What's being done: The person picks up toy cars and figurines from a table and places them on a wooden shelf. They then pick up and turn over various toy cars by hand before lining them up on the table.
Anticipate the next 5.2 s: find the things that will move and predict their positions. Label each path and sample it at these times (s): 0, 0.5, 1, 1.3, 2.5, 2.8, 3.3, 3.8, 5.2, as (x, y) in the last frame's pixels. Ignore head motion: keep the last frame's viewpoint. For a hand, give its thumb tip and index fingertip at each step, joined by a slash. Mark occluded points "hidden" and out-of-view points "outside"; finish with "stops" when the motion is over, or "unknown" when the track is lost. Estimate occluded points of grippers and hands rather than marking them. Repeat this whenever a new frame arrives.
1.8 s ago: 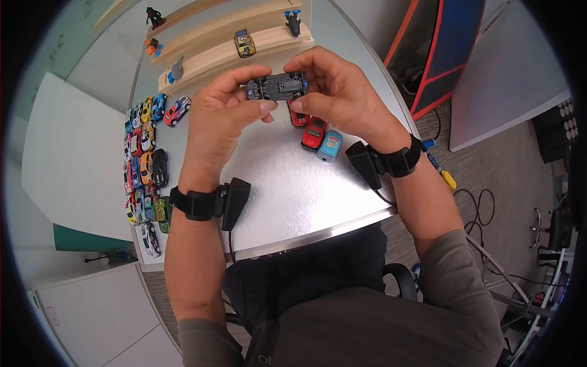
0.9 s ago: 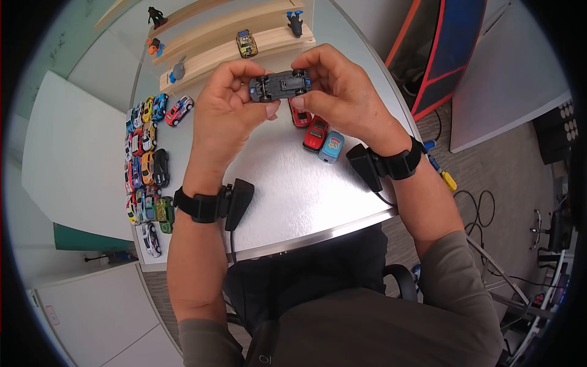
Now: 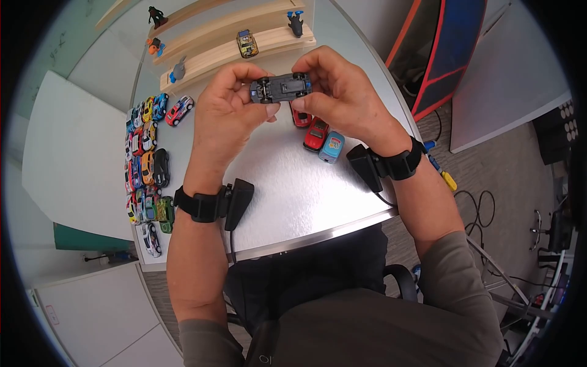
blue patterned toy car: (281, 88) (280, 88) (281, 88) (281, 89) (281, 91) (281, 92) (284, 93) (283, 93) (256, 106)
left hand: (274, 102)/(265, 73) (273, 104)/(265, 73) (273, 106)/(265, 75) (274, 105)/(267, 74) (276, 109)/(271, 78) (277, 109)/(273, 78) (279, 110)/(274, 76) (275, 97)/(275, 77) (253, 118)/(255, 95)
right hand: (300, 101)/(296, 75) (298, 99)/(298, 76) (298, 98)/(297, 77) (298, 102)/(298, 81) (296, 105)/(295, 83) (295, 108)/(294, 85) (296, 108)/(296, 90) (298, 108)/(287, 84) (342, 76)/(345, 64)

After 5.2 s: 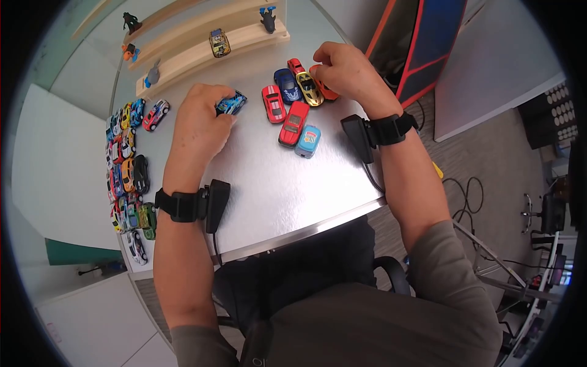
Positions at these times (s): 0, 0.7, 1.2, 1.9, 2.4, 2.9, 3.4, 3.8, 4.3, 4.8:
orange toy sports car: (327, 89) (323, 93) (314, 89) (266, 81) (260, 83) (263, 90) (266, 88) (249, 84) (257, 89) (264, 90)
left hand: (227, 117)/(229, 94) (244, 107)/(239, 85) (266, 118)/(263, 82) (248, 87)/(258, 78) (238, 83)/(249, 69) (261, 100)/(260, 73) (257, 96)/(258, 74) (242, 92)/(243, 72) (251, 96)/(251, 73) (257, 100)/(256, 76)
right hand: (316, 69)/(320, 57) (314, 79)/(316, 70) (304, 66)/(303, 61) (282, 68)/(274, 66) (276, 72)/(272, 72) (266, 91)/(283, 82) (261, 112)/(271, 90) (269, 81)/(265, 76) (264, 98)/(279, 85) (258, 117)/(272, 94)

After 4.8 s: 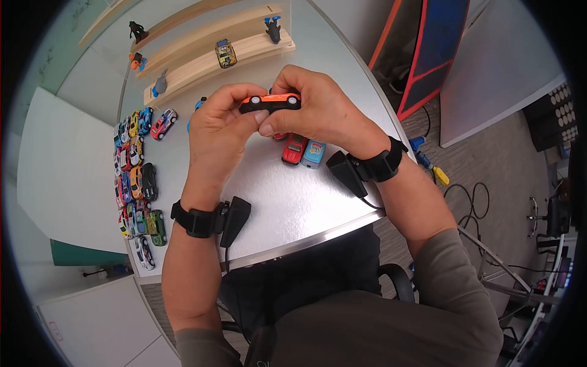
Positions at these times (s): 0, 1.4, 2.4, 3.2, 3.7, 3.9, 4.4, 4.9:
orange toy sports car: (270, 103) (271, 102) (273, 102) (259, 96) (266, 101) (266, 105) (250, 117) (243, 116)
left hand: (263, 112)/(262, 89) (238, 93)/(255, 89) (240, 92)/(260, 89) (227, 88)/(247, 85) (259, 114)/(260, 98) (269, 126)/(258, 103) (254, 133)/(242, 111) (250, 133)/(235, 111)
right hand: (264, 130)/(277, 106) (268, 108)/(273, 104) (268, 118)/(270, 99) (271, 103)/(271, 84) (282, 92)/(273, 85) (288, 87)/(278, 79) (305, 87)/(302, 78) (301, 107)/(299, 83)

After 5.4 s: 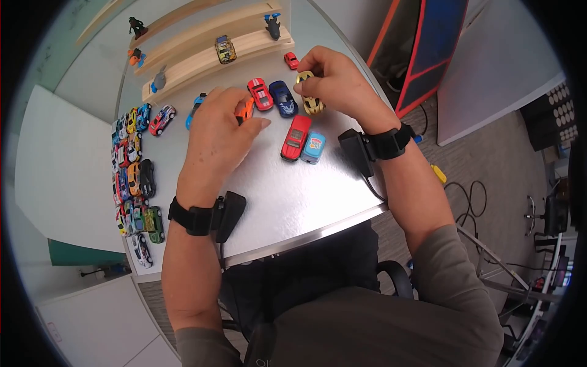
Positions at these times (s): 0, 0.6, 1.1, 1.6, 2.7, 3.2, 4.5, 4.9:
gold toy sports car: (309, 93) (281, 99) (276, 91) (274, 81) (276, 87) (258, 90) (264, 83) (264, 81)
left hand: (260, 123)/(247, 98) (285, 127)/(276, 86) (267, 119)/(266, 82) (249, 92)/(262, 84) (239, 84)/(258, 92) (227, 83)/(247, 86) (244, 103)/(253, 75) (244, 103)/(253, 74)
right hand: (294, 87)/(300, 73) (279, 77)/(277, 74) (290, 69)/(281, 72) (289, 66)/(278, 72) (266, 108)/(274, 89) (274, 97)/(263, 82) (279, 88)/(268, 77) (280, 89)/(269, 77)

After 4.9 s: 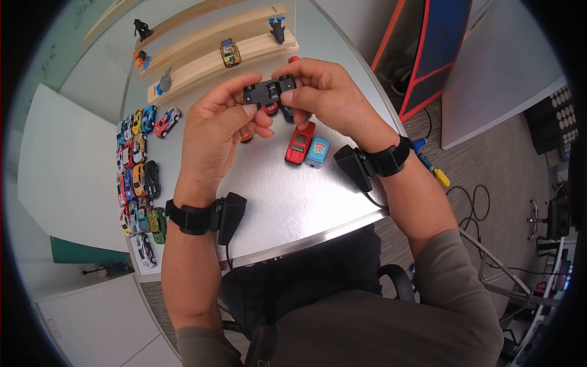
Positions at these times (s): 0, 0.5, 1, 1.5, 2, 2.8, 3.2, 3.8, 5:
gold toy sports car: (269, 91) (273, 96) (266, 96) (262, 97) (262, 98) (267, 101) (267, 101) (268, 99) (182, 117)
left hand: (249, 107)/(258, 79) (262, 108)/(267, 85) (257, 105)/(259, 86) (253, 103)/(254, 86) (255, 104)/(254, 87) (263, 107)/(261, 89) (263, 107)/(262, 90) (254, 103)/(261, 89) (179, 124)/(173, 112)
right hand: (284, 94)/(273, 81) (274, 111)/(276, 94) (280, 105)/(268, 89) (286, 101)/(265, 87) (290, 103)/(267, 89) (279, 90)/(273, 96) (278, 93)/(273, 96) (282, 88)/(275, 93) (313, 66)/(310, 63)

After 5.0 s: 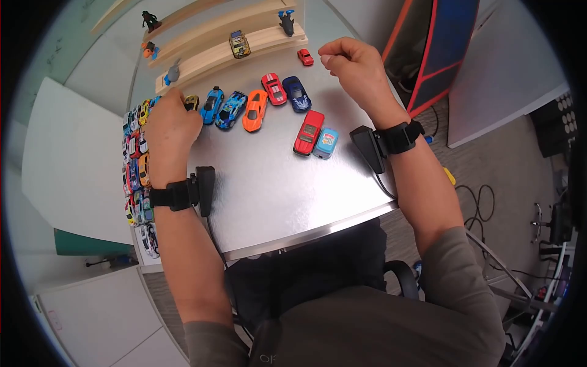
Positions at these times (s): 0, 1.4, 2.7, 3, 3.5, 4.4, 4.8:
red toy pickup truck: (309, 133) (292, 102) (277, 92) (271, 87) (280, 87) (279, 85) (275, 84)
left hand: (187, 114)/(181, 102) (281, 115)/(288, 98) (274, 102)/(279, 80) (263, 95)/(271, 77) (271, 99)/(278, 81) (267, 96)/(277, 82) (261, 94)/(273, 80)
right hand: (323, 58)/(319, 55) (309, 88)/(302, 92) (292, 82)/(298, 88) (297, 87)/(285, 75) (285, 100)/(284, 83) (292, 87)/(277, 78) (298, 74)/(282, 72)

